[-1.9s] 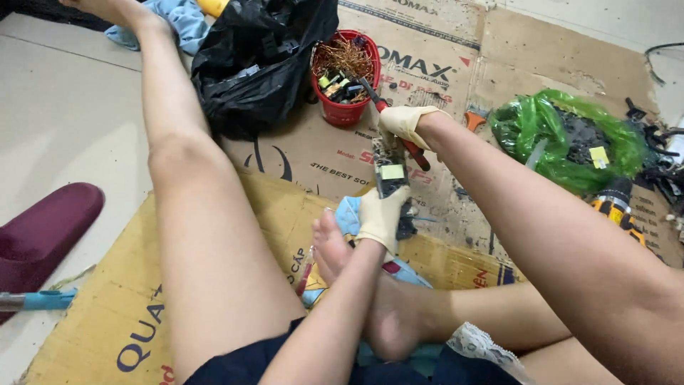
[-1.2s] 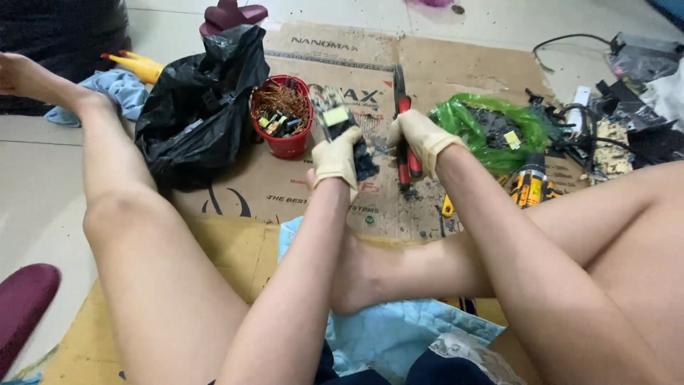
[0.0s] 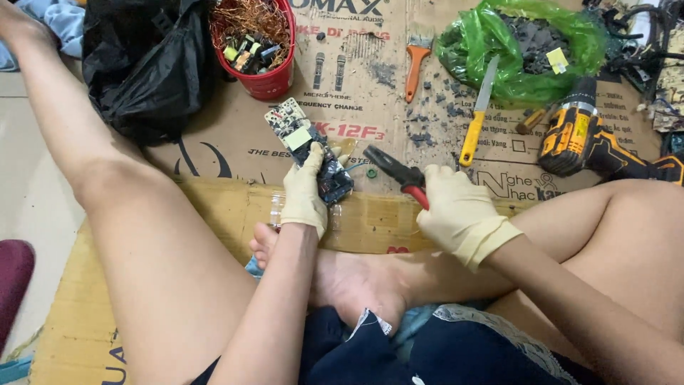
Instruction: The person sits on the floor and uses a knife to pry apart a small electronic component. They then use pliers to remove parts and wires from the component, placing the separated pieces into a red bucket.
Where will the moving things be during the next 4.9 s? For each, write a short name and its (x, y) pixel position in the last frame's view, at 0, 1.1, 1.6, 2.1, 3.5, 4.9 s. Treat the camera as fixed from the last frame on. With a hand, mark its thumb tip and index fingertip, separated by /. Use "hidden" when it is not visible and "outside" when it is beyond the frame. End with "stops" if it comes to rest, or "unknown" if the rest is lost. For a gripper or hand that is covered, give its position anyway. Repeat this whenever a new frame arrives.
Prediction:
small circuit board: (309, 150) (244, 98) (290, 114) (317, 142) (346, 157) (361, 155)
red and black pliers: (406, 180) (377, 193) (374, 221) (431, 206) (434, 195) (435, 179)
left hand: (313, 140)/(314, 150) (240, 79)/(254, 98) (288, 93)/(296, 114) (312, 125)/(320, 132) (347, 147)/(348, 160) (363, 144)/(357, 157)
right hand: (430, 209)/(429, 189) (374, 221)/(374, 204) (375, 237)/(375, 221) (422, 220)/(426, 199) (415, 222)/(413, 211) (454, 159)/(459, 165)

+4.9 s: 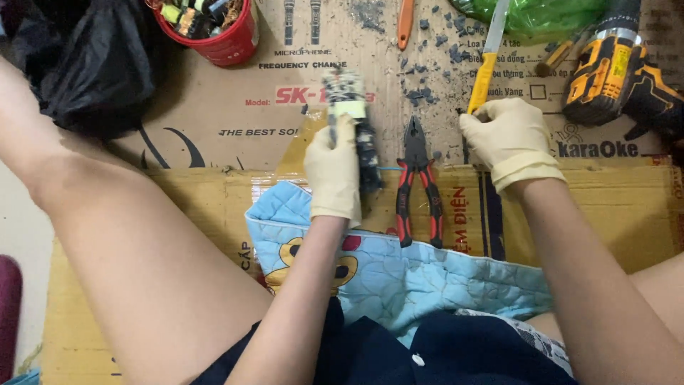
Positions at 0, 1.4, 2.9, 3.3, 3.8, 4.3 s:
small circuit board: (352, 128) (370, 142) (380, 162) stops
wooden-handled screwdriver: (560, 53) (474, 138) (430, 202) (415, 204) (399, 194) (439, 176)
left hand: (352, 117)/(349, 129) (375, 100)/(354, 136) (371, 130)/(360, 160) (367, 136)/(355, 159) (366, 132)/(359, 164) (370, 129)/(359, 154)
right hand: (467, 120)/(474, 124) (472, 132)/(473, 122) (426, 211)/(429, 203) (412, 216)/(414, 218) (396, 204)/(407, 217) (438, 188)/(443, 191)

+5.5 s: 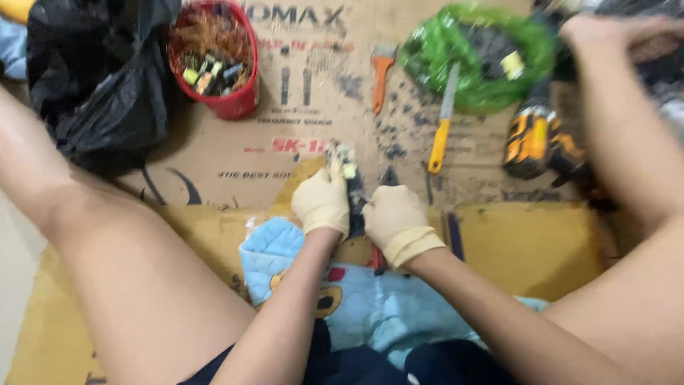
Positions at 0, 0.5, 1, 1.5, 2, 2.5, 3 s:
wooden-handled screwdriver: (371, 207) (366, 200) (375, 202) (385, 223) (393, 245) (374, 251) (375, 250)
left hand: (339, 162)/(331, 185) (340, 157)/(333, 182) (339, 158)/(333, 184) (333, 158)/(328, 182) (324, 173)/(321, 195) (333, 175)/(319, 202) (333, 178)/(319, 203)
right hand: (366, 206)/(377, 212) (370, 213)/(376, 213) (373, 210)/(379, 211) (385, 233)/(389, 232) (395, 256)/(400, 246) (379, 251)/(373, 264) (379, 256)/(377, 270)

